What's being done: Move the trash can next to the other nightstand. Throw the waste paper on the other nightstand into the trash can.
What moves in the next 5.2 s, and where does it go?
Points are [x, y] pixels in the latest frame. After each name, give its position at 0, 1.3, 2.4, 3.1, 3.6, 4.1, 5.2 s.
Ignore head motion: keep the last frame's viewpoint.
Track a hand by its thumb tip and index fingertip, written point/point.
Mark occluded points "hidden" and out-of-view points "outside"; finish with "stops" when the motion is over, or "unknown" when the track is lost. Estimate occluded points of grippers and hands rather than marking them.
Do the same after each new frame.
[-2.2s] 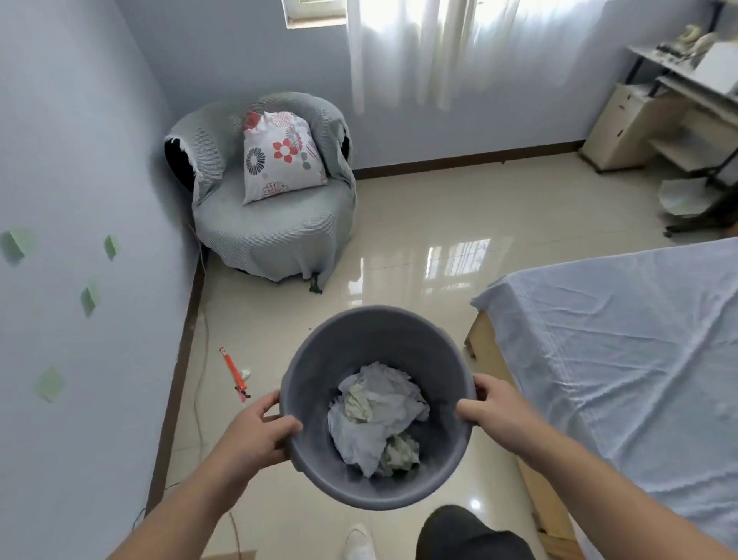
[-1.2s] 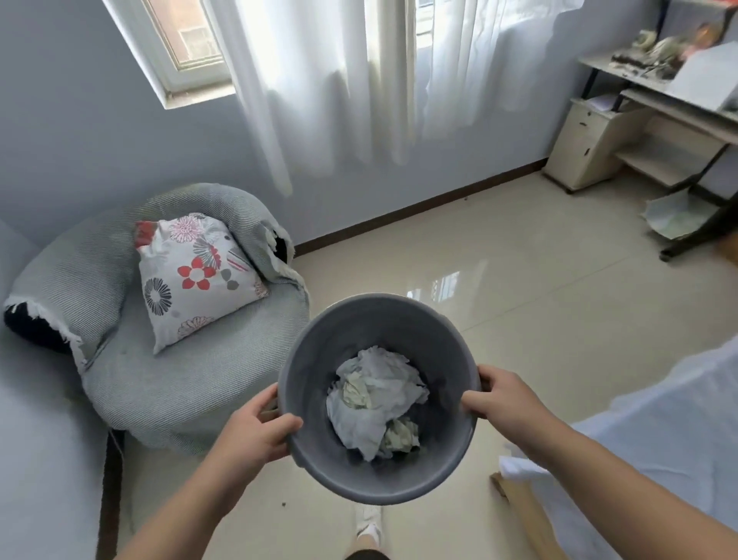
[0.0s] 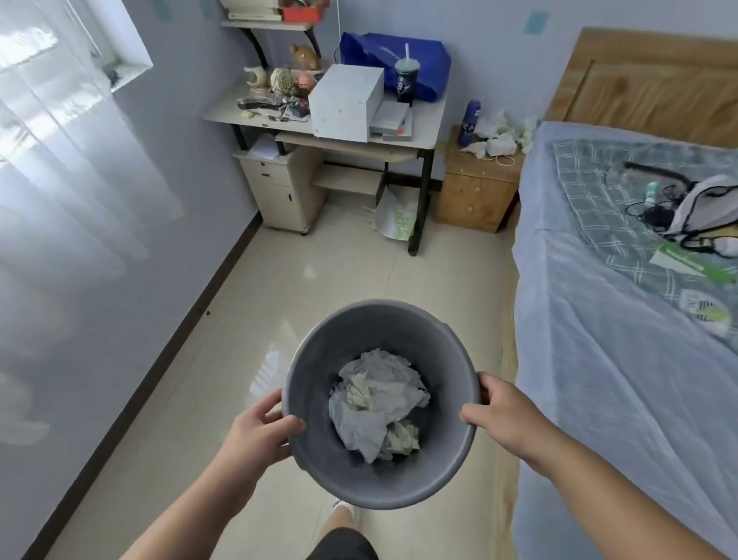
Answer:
gray plastic trash can: [381, 403] [496, 131] [486, 170] [469, 212] stops
left hand: [301, 433]/[307, 391] [455, 131]/[463, 123] [458, 171]/[462, 166] [446, 214]/[446, 213] [454, 202]/[442, 204] [480, 147]/[482, 148] [498, 133]/[497, 124]
right hand: [464, 414]/[454, 398] [537, 137]/[532, 137] [515, 178]/[510, 176] [492, 217]/[490, 214] [494, 209]/[493, 208] [513, 145]/[512, 145] [511, 144]/[517, 139]

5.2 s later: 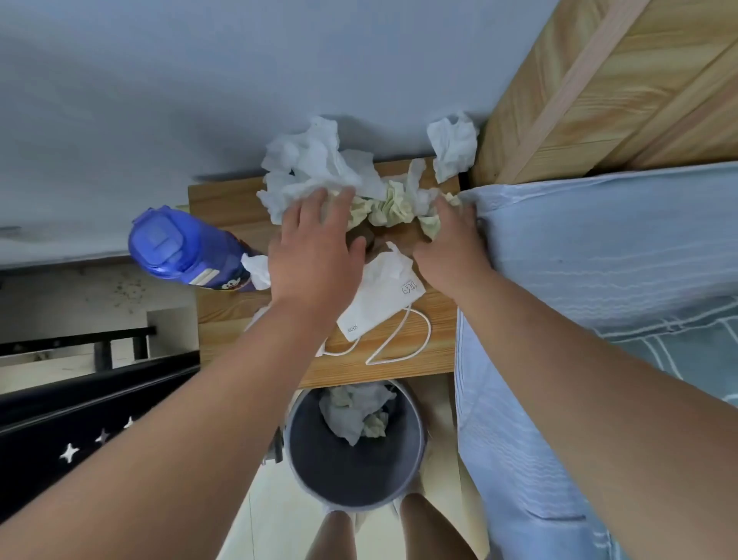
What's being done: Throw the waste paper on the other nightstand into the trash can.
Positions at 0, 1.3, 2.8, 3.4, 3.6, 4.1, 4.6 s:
crumpled pale green paper: [359, 210] [321, 324] hidden hidden hidden hidden hidden
crumpled pale green paper: [437, 217] [453, 348] hidden hidden hidden hidden hidden
crumpled white tissue: [258, 316] [258, 316] [258, 316] [292, 322] [282, 316] [276, 352] [290, 426]
crumpled white tissue: [302, 268] [302, 268] [302, 268] [302, 268] [315, 293] [296, 311] [345, 391]
left hand: [356, 237]/[343, 185] [313, 317]/[305, 284] [289, 379]/[288, 372] [303, 344]/[261, 294] [278, 337]/[250, 294] [265, 367]/[262, 345] [281, 447]/[279, 437]
right hand: [418, 244]/[433, 195] [445, 371]/[454, 336] [385, 376]/[379, 347] [359, 295]/[350, 263] [360, 286]/[357, 274] [330, 302]/[323, 297] [368, 419]/[365, 420]

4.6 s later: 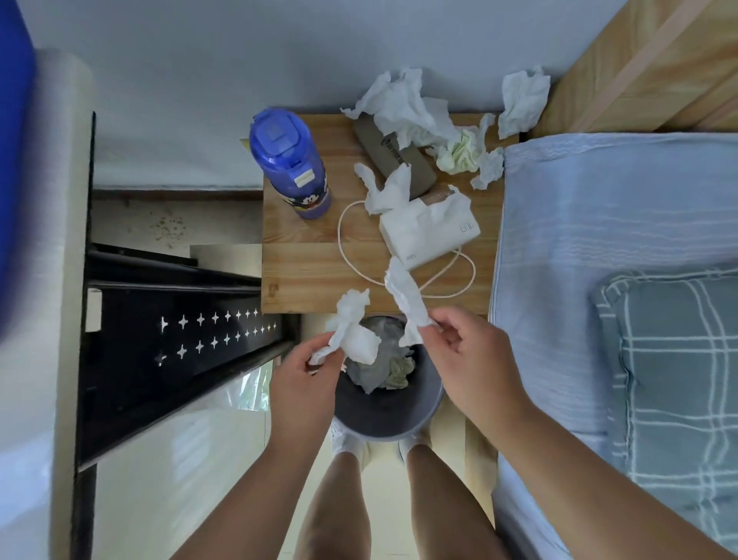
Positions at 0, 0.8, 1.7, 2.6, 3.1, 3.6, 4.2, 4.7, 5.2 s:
crumpled pale green paper: [460, 150] [460, 150] [460, 150] [473, 140] [474, 231] [421, 374] hidden hidden hidden
crumpled white tissue: [348, 330] [378, 367] hidden hidden hidden hidden hidden hidden hidden
crumpled white tissue: [407, 299] [397, 369] hidden hidden hidden hidden hidden hidden hidden
crumpled white tissue: [385, 188] [385, 188] [385, 188] [407, 157] [394, 238] [366, 383] hidden hidden hidden
crumpled white tissue: [522, 102] [522, 102] [522, 102] [522, 102] [522, 102] [522, 102] [522, 102] [522, 102] [512, 89]
left hand: [340, 347]/[341, 335] [359, 402]/[355, 384] [403, 188]/[390, 154] [404, 172]/[410, 171] [387, 256]/[390, 254] [354, 377]/[358, 384] [389, 332]/[397, 321] [423, 140]/[419, 118] [418, 107]/[401, 77]
right hand: [426, 325]/[422, 326] [411, 398]/[415, 382] [487, 169]/[488, 147] [465, 150]/[498, 102] [471, 254]/[498, 207] [413, 383]/[423, 351] [454, 319]/[458, 289] [502, 139]/[525, 106] [495, 104]/[523, 90]

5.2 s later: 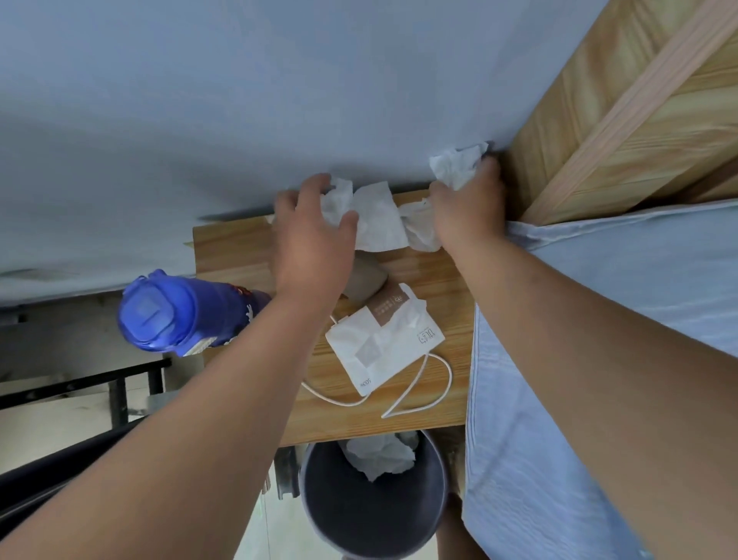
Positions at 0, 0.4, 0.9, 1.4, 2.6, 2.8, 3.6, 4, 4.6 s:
crumpled white tissue: [333, 201] [330, 203] [318, 201] [340, 486] hidden hidden hidden hidden hidden
crumpled white tissue: [458, 165] [434, 154] [460, 163] [406, 478] hidden hidden hidden hidden hidden
flat white tissue sheet: [378, 217] [378, 217] [378, 217] [378, 217] [378, 217] [378, 217] [383, 229] [384, 287] [342, 474]
small white tissue: [419, 224] [419, 224] [419, 224] [419, 224] [419, 224] [419, 224] [435, 242] [456, 284] [399, 471]
left hand: [349, 209]/[326, 178] [319, 203]/[325, 199] [303, 212]/[313, 203] [312, 487]/[327, 486] [376, 352]/[396, 351] [365, 243]/[365, 224] [339, 250]/[344, 241] [337, 321]/[348, 321] [312, 516]/[320, 513]
right hand: [440, 186]/[471, 163] [453, 168]/[449, 165] [492, 179]/[492, 177] [429, 495]/[422, 497] [459, 329]/[454, 336] [440, 258]/[431, 240] [425, 236]/[423, 233] [440, 293]/[441, 292] [411, 494]/[408, 503]

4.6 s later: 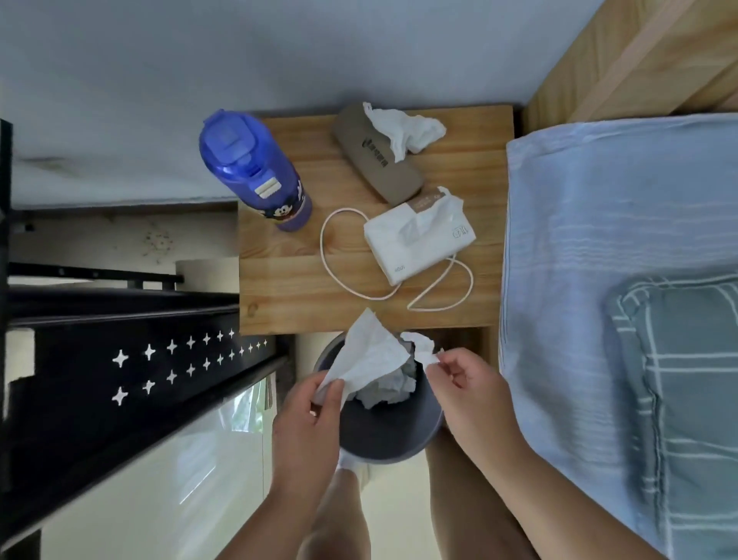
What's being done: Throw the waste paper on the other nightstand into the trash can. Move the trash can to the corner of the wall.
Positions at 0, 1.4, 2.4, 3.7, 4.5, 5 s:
gray plastic trash can: [379, 404] [379, 404] [379, 404] [376, 392] [372, 457] hidden
flat white tissue sheet: [366, 352] [350, 353] hidden hidden hidden hidden
crumpled white tissue: [404, 129] [401, 119] [441, 140] [387, 393] hidden hidden
left hand: [337, 382]/[346, 379] [327, 280]/[342, 298] [340, 281]/[362, 294] [330, 402]/[312, 379] [282, 496]/[289, 466] unknown
right hand: [430, 368]/[428, 373] [436, 122]/[426, 116] [447, 129]/[440, 127] [428, 401]/[433, 380] [477, 437]/[473, 440] unknown

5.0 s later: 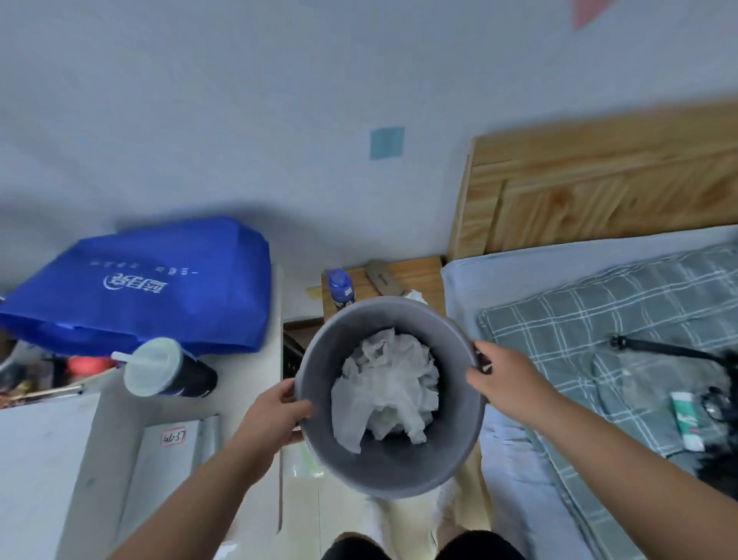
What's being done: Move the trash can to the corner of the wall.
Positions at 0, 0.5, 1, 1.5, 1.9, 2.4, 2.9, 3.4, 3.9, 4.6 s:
gray plastic trash can: [390, 396] [384, 555] outside hidden hidden hidden hidden hidden hidden hidden
left hand: [313, 416]/[319, 394] [276, 532]/[300, 486] outside unknown
right hand: [469, 372]/[457, 364] outside unknown

